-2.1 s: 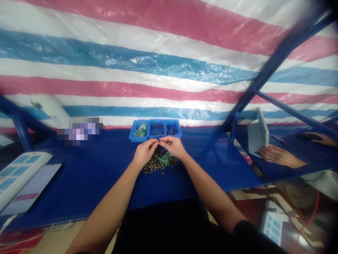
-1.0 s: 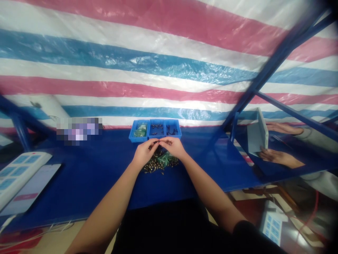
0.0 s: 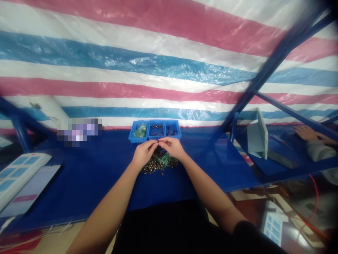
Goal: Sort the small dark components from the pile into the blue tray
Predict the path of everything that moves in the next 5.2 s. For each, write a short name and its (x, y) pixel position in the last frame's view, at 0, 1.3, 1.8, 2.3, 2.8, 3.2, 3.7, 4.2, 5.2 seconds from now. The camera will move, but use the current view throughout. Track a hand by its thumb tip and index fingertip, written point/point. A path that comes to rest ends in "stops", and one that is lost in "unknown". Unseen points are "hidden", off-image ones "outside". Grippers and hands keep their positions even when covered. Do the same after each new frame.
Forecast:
small dark component: hidden hidden hidden hidden hidden (164, 149) (163, 145) (160, 143) (159, 142)
right hand: (161, 144)/(159, 141) (160, 145)/(159, 141) (162, 143)/(162, 142) (166, 144)/(164, 142) (165, 151)/(164, 152) (165, 149)/(165, 150) (164, 145)/(162, 144) (161, 142)/(163, 141) (161, 143)/(161, 141)

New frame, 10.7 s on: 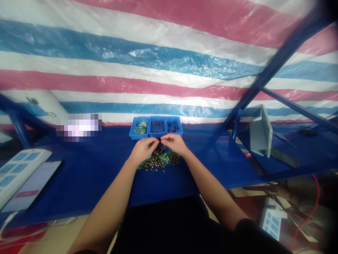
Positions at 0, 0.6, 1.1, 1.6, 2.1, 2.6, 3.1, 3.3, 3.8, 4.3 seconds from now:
small dark component: (160, 140) (160, 139) (168, 133) hidden hidden hidden hidden hidden hidden hidden
small green plastic packet: hidden hidden (171, 149) (171, 149) (169, 147) (164, 143) (161, 140) (162, 141) (161, 138) (161, 137)
right hand: (163, 142)/(161, 139) (162, 141)/(161, 139) (169, 132)/(169, 129) (171, 151)/(171, 145) (168, 146)/(167, 143) (164, 139)/(162, 134) (164, 138)/(163, 135) (165, 137)/(165, 133) (164, 138)/(167, 139) (166, 136)/(166, 137)

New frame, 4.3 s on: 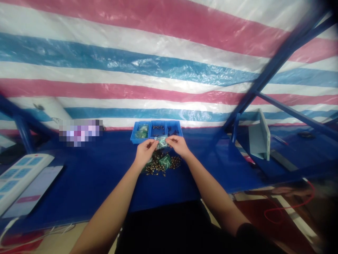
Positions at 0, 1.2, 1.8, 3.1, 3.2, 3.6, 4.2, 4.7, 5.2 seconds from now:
left hand: (158, 143)/(157, 146) (157, 143)/(155, 140) (157, 143)/(154, 139) (157, 143)/(154, 139) (156, 143)/(153, 137) (155, 142)/(154, 140) (156, 142)/(154, 141) stops

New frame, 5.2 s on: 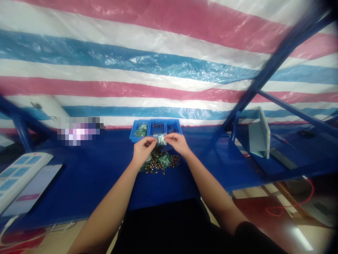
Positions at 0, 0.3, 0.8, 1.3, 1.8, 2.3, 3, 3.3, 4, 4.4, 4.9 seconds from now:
small green plastic packet: (161, 140) (161, 141) (161, 142) (160, 140) (159, 140) (160, 140) (161, 138) (160, 137) (160, 139) (160, 140) (151, 133)
left hand: (157, 142)/(156, 140) (157, 142)/(155, 135) (159, 143)/(157, 143) (157, 141)/(155, 143) (154, 140)/(155, 139) (156, 141)/(154, 139) (156, 141)/(156, 140) (154, 140)/(154, 138) (158, 143)/(157, 141) (157, 143)/(157, 140) (147, 136)/(146, 134)

